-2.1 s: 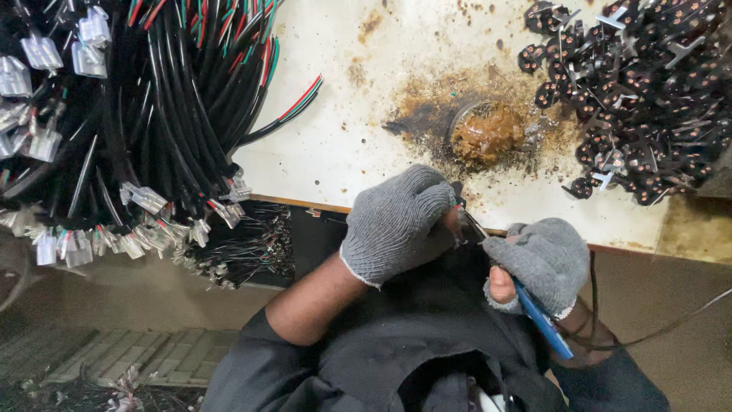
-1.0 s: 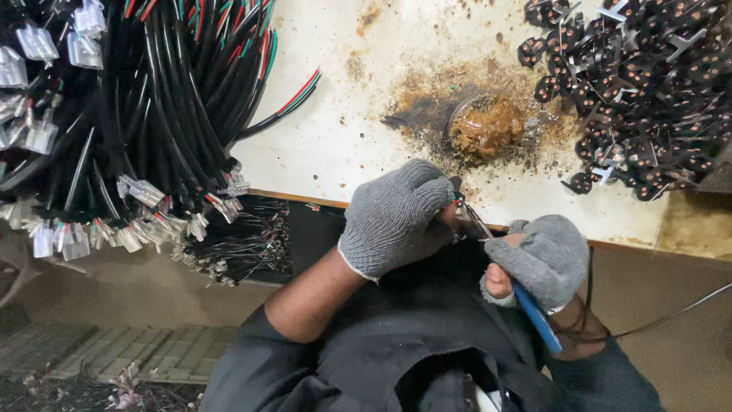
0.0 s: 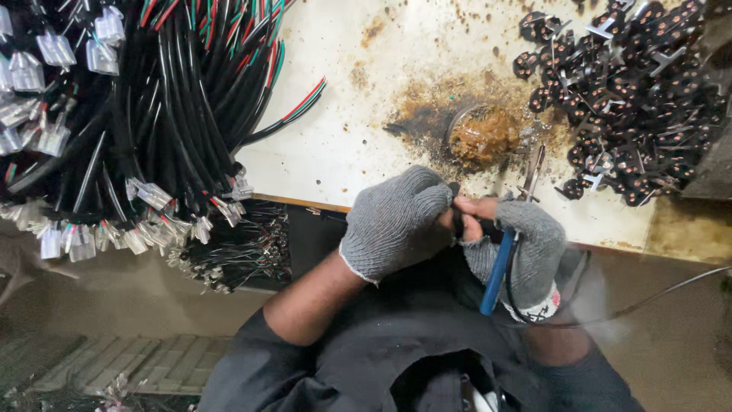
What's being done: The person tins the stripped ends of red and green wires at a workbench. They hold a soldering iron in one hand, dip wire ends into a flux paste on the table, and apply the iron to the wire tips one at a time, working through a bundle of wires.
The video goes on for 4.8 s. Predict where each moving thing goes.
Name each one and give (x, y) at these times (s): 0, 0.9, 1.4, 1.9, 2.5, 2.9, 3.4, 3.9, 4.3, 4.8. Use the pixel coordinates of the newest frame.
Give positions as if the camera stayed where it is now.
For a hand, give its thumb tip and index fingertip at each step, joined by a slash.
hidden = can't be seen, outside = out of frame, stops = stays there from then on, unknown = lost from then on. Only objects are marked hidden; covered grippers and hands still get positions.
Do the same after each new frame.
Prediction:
blue-handled soldering iron: (510, 232) (505, 237) (559, 223) (548, 222) (599, 217) (541, 222) (534, 225) (540, 245) (542, 235) (516, 223)
black cable with red and green wires: (451, 208) (386, 226) outside outside outside outside outside outside outside hidden
round black connector with copper contacts: hidden hidden hidden hidden (564, 194) (465, 214) (462, 220) (441, 214) (453, 206) (464, 205)
small coil of solder wire: hidden hidden (512, 210) (480, 205) (571, 205) (502, 221) (499, 224) (491, 230) (506, 214) hidden
left hand: (450, 218)/(441, 208) (361, 248)/(367, 223) (562, 178)/(663, 131) unknown
right hand: (464, 214)/(466, 202) (468, 213)/(481, 204) (500, 212)/(551, 207) (490, 213)/(546, 201) (541, 191)/(582, 192) (476, 215)/(540, 203) (477, 218)/(532, 207) (481, 231)/(515, 211) (490, 208)/(495, 188) (463, 213)/(481, 194)

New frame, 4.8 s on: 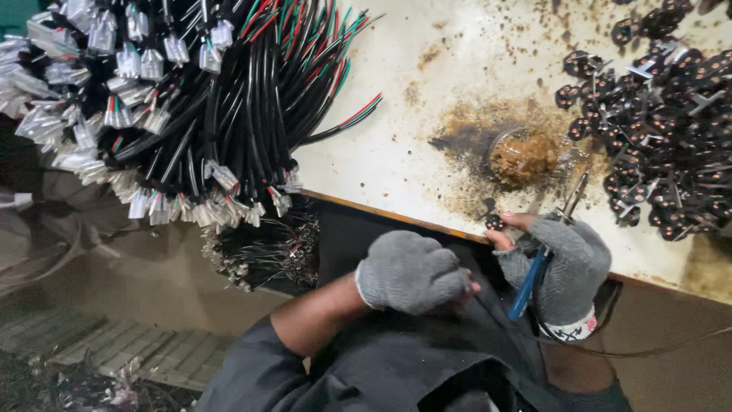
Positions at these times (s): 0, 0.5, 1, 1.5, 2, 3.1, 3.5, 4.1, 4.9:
blue-handled soldering iron: (544, 247) (544, 247) (541, 246) (556, 258) (576, 275) (572, 261) (565, 253) (558, 262) (569, 262)
black cable with red and green wires: hidden hidden (250, 104) (348, 193) (423, 271) (465, 244) (462, 255) (457, 240) (462, 246)
small coil of solder wire: hidden hidden hidden (522, 243) hidden hidden hidden (511, 253) hidden
left hand: (467, 272)/(449, 265) (246, 126)/(235, 128) (256, 130)/(237, 117) (327, 208)/(331, 205) (397, 290)/(409, 268) (482, 255)/(492, 246) (476, 258)/(479, 247) (478, 246)/(469, 241) (483, 253)/(474, 242)
right hand: (491, 232)/(511, 215) (488, 231)/(507, 215) (487, 230)/(513, 226) (495, 240)/(516, 224) (502, 264)/(520, 253) (496, 255)/(524, 242) (493, 248)/(514, 244) (487, 256)/(526, 239) (497, 252)/(536, 233)

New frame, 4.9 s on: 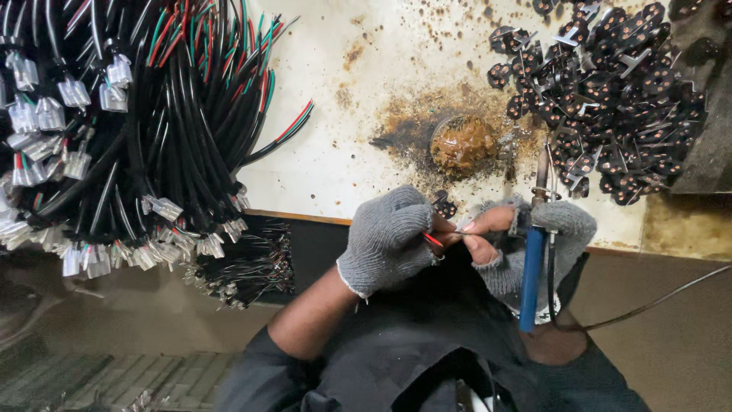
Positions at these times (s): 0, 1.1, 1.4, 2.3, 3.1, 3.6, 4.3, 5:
blue-handled soldering iron: (536, 238) (504, 226) (496, 229) (512, 280) (499, 287) (515, 285) (499, 287) (535, 258)
black cable with red and green wires: (430, 238) (408, 153) (393, 179) (432, 220) stops
small coil of solder wire: hidden (482, 222) (476, 223) hidden hidden hidden hidden (489, 253)
left hand: (452, 242)/(440, 234) (429, 156)/(415, 152) (420, 176)/(404, 175) (441, 235)/(430, 216) (440, 234)/(431, 215) (443, 234)/(436, 212) (444, 234)/(435, 212) (438, 225)/(434, 213)
right hand: (467, 238)/(500, 214) (453, 219)/(468, 201) (449, 219)/(461, 202) (483, 273)/(490, 246) (474, 273)/(476, 254) (483, 269)/(488, 252) (472, 268)/(478, 250) (501, 265)/(507, 238)

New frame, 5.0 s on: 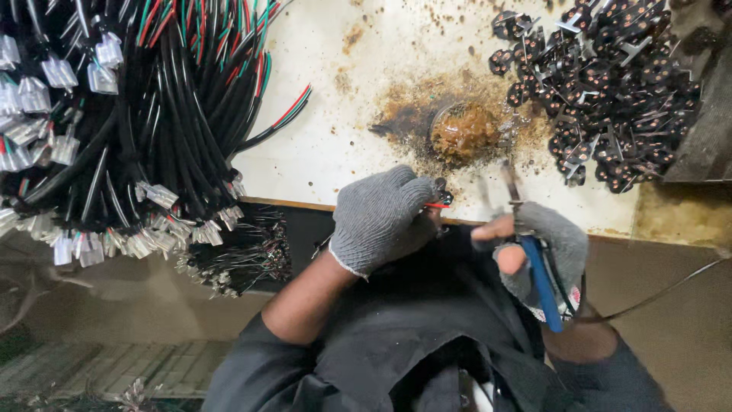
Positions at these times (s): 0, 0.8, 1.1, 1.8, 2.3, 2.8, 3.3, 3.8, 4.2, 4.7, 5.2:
blue-handled soldering iron: (530, 245) (528, 227) (508, 224) (519, 227) (526, 230) (526, 240) (532, 203) (522, 216) (521, 217) (520, 206) (521, 207)
black cable with red and green wires: (429, 207) (425, 225) (438, 213) (435, 223) (436, 229) (433, 233) (392, 144) (395, 144) (400, 148) stops
round black connector with copper contacts: (444, 197) (443, 189) (443, 175) (434, 177) (436, 180) (439, 183) (408, 101) (414, 99) stops
small coil of solder wire: (485, 240) (464, 207) hidden hidden hidden (487, 241) (472, 205) stops
left hand: (434, 213)/(431, 201) (431, 236)/(429, 220) (437, 222)/(431, 217) (434, 236)/(427, 225) (441, 243)/(438, 230) (447, 239)/(432, 236) (427, 142)/(408, 142) stops
right hand: (496, 252)/(502, 225) (468, 219)/(491, 191) (447, 233)/(470, 212) (458, 235)/(509, 209) (462, 238)/(523, 207) (462, 243)/(521, 222) (480, 203)/(488, 198) (472, 204)/(477, 196) (470, 204)/(478, 193) (470, 195)/(481, 188) (470, 195)/(481, 188)

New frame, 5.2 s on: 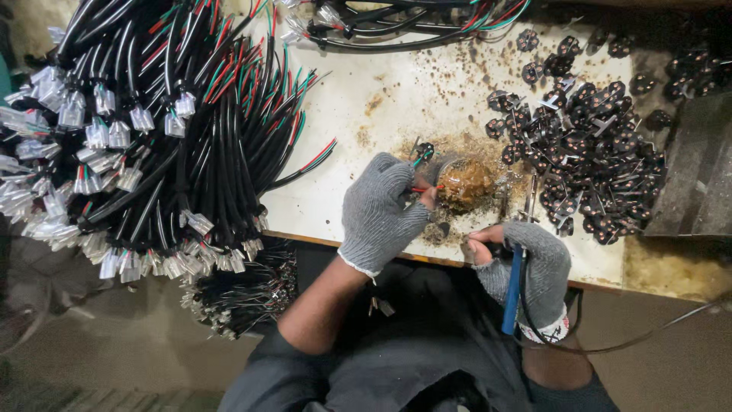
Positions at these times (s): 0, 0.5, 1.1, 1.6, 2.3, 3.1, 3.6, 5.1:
blue-handled soldering iron: (518, 253) (518, 255) (526, 273) (492, 278) (490, 269) (503, 314) (494, 322) (495, 322)
black cable with red and green wires: (409, 192) (407, 193) (420, 274) (434, 288) (425, 251) (439, 244) stops
round black connector with copper contacts: (424, 151) (424, 154) (464, 253) (454, 272) (448, 245) stops
small coil of solder wire: (471, 250) (472, 250) (495, 262) hidden hidden hidden hidden hidden
left hand: (430, 193)/(418, 189) (431, 194)/(418, 192) (446, 300)/(430, 291) (438, 310)/(426, 293) (439, 257)/(428, 244) (439, 250)/(435, 243) (443, 255)/(435, 243) (446, 252)/(443, 237)
right hand: (471, 240)/(481, 234) (471, 241)/(478, 233) (458, 262)/(476, 246) (461, 268)/(456, 253) (451, 255)/(459, 245) (476, 300)/(482, 285) (468, 303)/(466, 289) (473, 305)/(469, 291)

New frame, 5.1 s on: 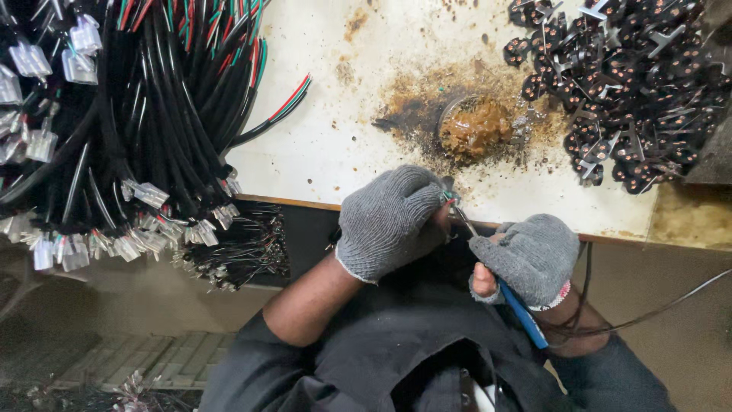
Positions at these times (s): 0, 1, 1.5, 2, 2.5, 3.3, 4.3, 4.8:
blue-handled soldering iron: (500, 279) (517, 288) (513, 287) (514, 285) (508, 286) (542, 235) (549, 217) (534, 226)
black cable with red and green wires: (444, 200) (445, 200) (444, 201) (443, 198) (440, 199) (442, 197) outside outside
small coil of solder wire: hidden hidden hidden hidden hidden (483, 233) (488, 190) (476, 199)
left hand: (449, 208)/(445, 193) (449, 208)/(442, 196) (445, 207)/(443, 198) (446, 212)/(441, 200) (444, 210)/(439, 200) (446, 208)/(438, 201) (476, 24)/outside (557, 400)/(564, 384)
right hand: (477, 262)/(473, 247) (482, 273)/(482, 254) (485, 264)/(481, 249) (488, 263)/(485, 247) (477, 265)/(473, 251) (504, 247)/(496, 219) (490, 202)/(548, 194) (482, 213)/(530, 202)

